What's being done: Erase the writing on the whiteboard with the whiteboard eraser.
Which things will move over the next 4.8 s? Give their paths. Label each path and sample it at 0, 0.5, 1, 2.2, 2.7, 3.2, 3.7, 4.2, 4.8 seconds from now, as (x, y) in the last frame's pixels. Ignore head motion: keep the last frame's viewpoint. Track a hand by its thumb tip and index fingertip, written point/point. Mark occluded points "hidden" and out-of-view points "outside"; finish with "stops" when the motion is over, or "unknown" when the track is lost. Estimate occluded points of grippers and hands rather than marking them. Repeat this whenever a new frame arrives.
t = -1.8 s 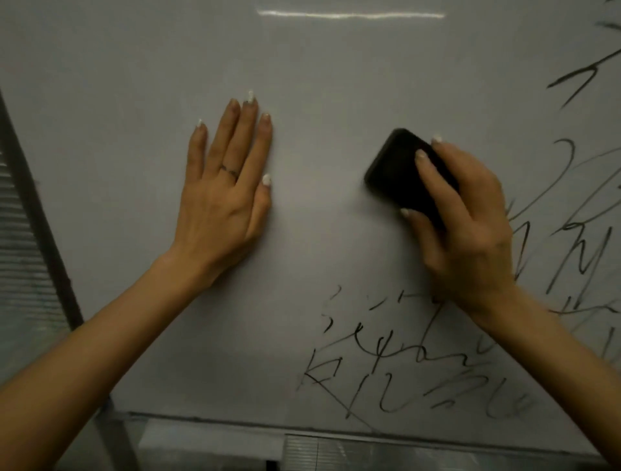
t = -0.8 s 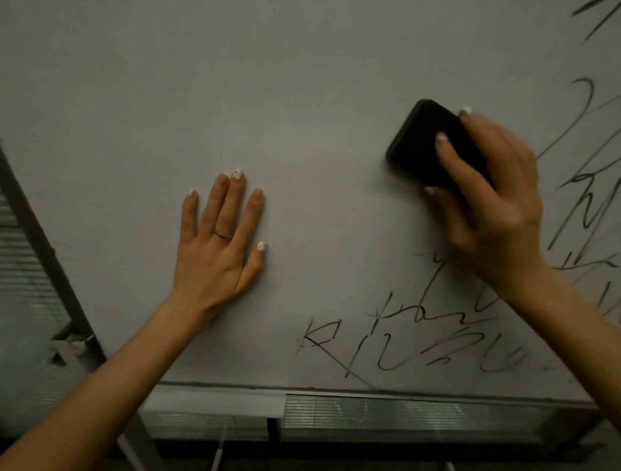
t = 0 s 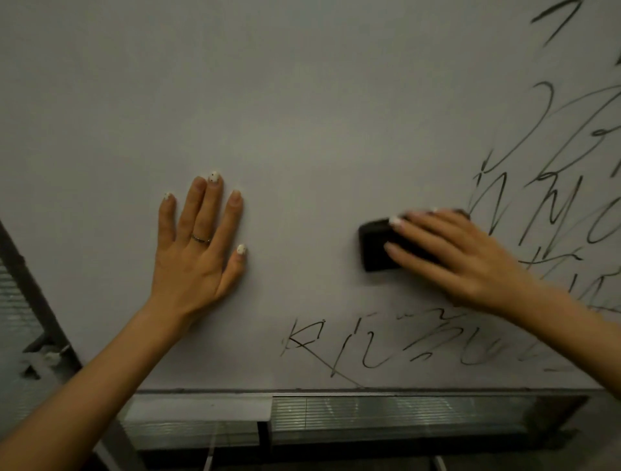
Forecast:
black whiteboard eraser: (412, 240) (388, 290) (325, 246) (383, 243) (373, 371) (441, 252) (410, 375) (394, 232) (337, 384)
left hand: (240, 235)/(235, 184) (240, 236)/(232, 185) (241, 237)/(231, 187) (241, 238)/(227, 189) (241, 242)/(233, 191) (243, 240)/(227, 190) (243, 242)/(229, 190) (246, 243)/(227, 192) (244, 250)/(235, 199)
right hand: (412, 244)/(392, 230) (393, 299)/(389, 270) (347, 255)/(321, 231) (395, 258)/(386, 235) (385, 376)/(359, 367) (451, 268)/(442, 240) (419, 378)/(392, 365) (406, 246)/(388, 219) (339, 393)/(319, 379)

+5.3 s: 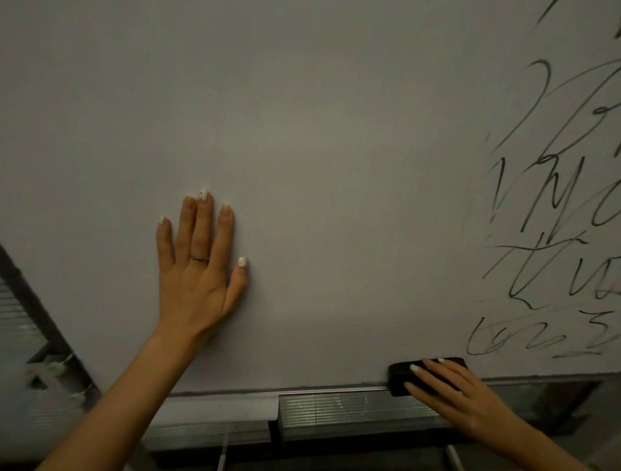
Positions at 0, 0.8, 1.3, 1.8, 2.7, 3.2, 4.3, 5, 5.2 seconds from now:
black whiteboard eraser: (427, 377) (279, 384) (434, 262) outside outside (515, 90) (620, 45) (607, 142) outside
left hand: (241, 251)/(223, 201) (243, 254)/(230, 204) (354, 232)/(362, 180) (492, 149)/(480, 83) (475, 169)/(471, 103) (460, 180)/(455, 117) (466, 181)/(466, 119) (463, 180)/(464, 122) (460, 181)/(463, 121)
right hand: (431, 384)/(407, 364) (278, 391)/(260, 377) (444, 273)/(436, 241) outside outside (535, 95)/(518, 61) outside (614, 130)/(615, 113) outside

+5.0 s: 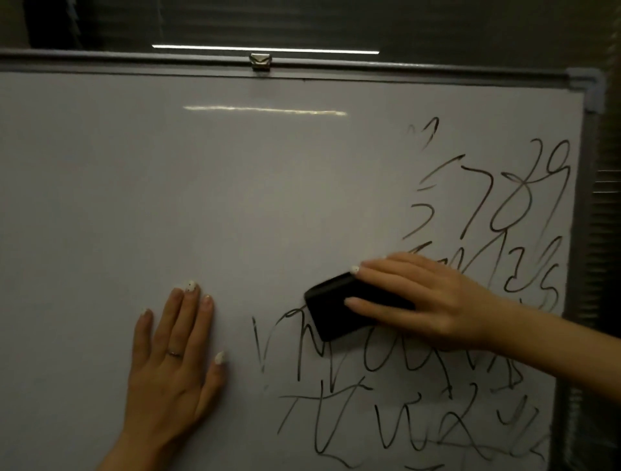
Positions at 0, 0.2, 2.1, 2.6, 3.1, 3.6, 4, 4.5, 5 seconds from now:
black whiteboard eraser: (358, 303) (397, 210) (520, 170) (517, 256) (538, 163) (277, 303) (271, 397) (301, 418) (418, 252)
right hand: (372, 289)/(348, 279) (405, 221)/(393, 190) (536, 184)/(518, 151) (520, 275)/(516, 242) (535, 183)/(551, 136) (290, 318)/(282, 284) (291, 393)/(263, 376) (318, 417)/(291, 402) (414, 269)/(422, 232)

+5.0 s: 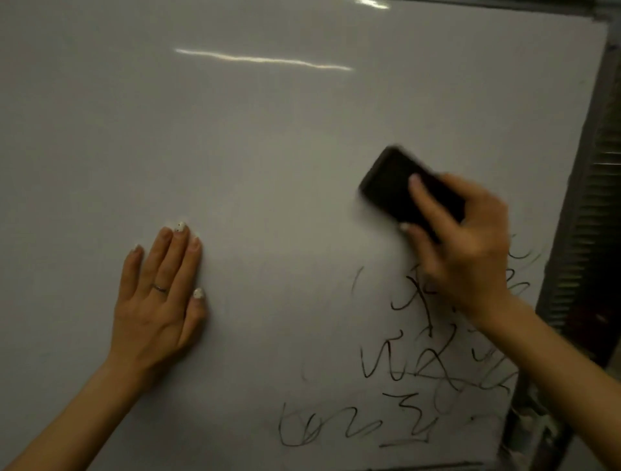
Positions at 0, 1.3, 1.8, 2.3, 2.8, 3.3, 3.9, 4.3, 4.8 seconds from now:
black whiteboard eraser: (412, 194) (269, 375) (457, 145) (404, 368) (441, 257) (506, 225) (480, 311) (486, 265) (511, 246)
left hand: (196, 282)/(194, 232) (186, 291)/(185, 238) (202, 294)/(192, 245) (284, 308)/(293, 264) (283, 309)/(292, 265) (285, 309)/(294, 265) (285, 306)/(291, 263) stops
right hand: (406, 212)/(418, 173) (281, 370)/(257, 361) (443, 169)/(472, 125) (414, 373)/(394, 359) (446, 277)/(452, 244) (515, 244)/(511, 210) (501, 311)/(480, 290) (485, 287)/(498, 255) (520, 271)/(534, 230)

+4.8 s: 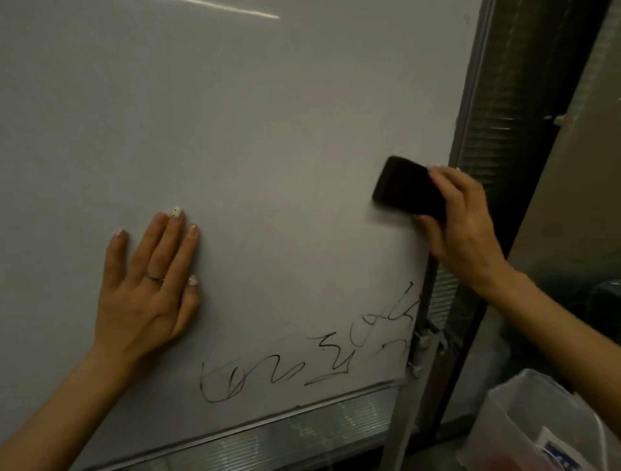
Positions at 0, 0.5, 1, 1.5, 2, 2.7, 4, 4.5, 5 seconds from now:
black whiteboard eraser: (411, 188) (391, 299) (393, 287) (254, 287) (212, 417) (247, 406) (358, 355) (369, 363) (387, 331)
left hand: (189, 267)/(187, 218) (189, 265)/(186, 216) (187, 266)/(186, 217) (146, 299)/(154, 250) (116, 392)/(110, 343) (134, 388)/(110, 343) (203, 375)/(203, 333) (208, 374)/(199, 331) (214, 375)/(202, 331)
right hand: (420, 212)/(429, 171) (400, 314)/(405, 280) (403, 304)/(406, 268) (270, 300)/(264, 270) (227, 412)/(206, 404) (269, 397)/(243, 391) (380, 349)/(353, 340) (406, 370)/(373, 343) (412, 330)/(388, 316)

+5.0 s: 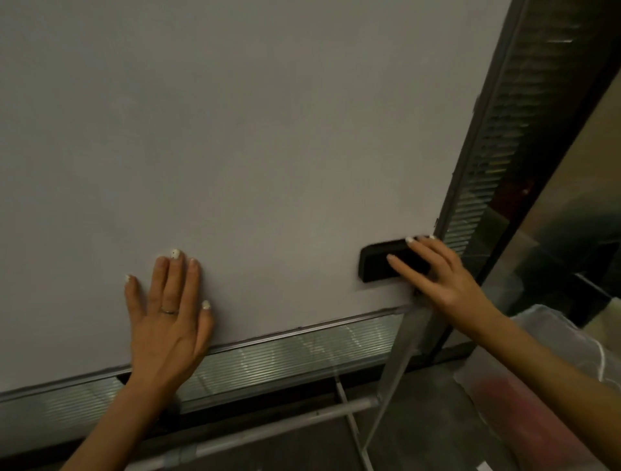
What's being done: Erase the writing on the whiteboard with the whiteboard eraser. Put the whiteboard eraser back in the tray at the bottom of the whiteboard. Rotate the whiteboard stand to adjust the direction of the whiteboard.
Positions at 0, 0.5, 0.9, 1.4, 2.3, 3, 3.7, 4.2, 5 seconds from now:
black whiteboard eraser: (395, 259) (387, 280) (365, 144) (165, 193) outside outside outside stops
whiteboard on a metal stand: (107, 92) (107, 92) (107, 92) (107, 92) (107, 92) (107, 92) (107, 92) (107, 92) (44, 125)
left hand: (207, 297)/(189, 253) (207, 299)/(188, 254) (208, 300)/(192, 254) (65, 323)/(17, 278) outside outside outside outside (14, 366)/(69, 362)
right hand: (423, 259)/(398, 243) (427, 286)/(390, 258) (380, 169)/(373, 118) (192, 214)/(159, 174) outside outside outside (54, 407)/(81, 364) (212, 328)/(217, 324)

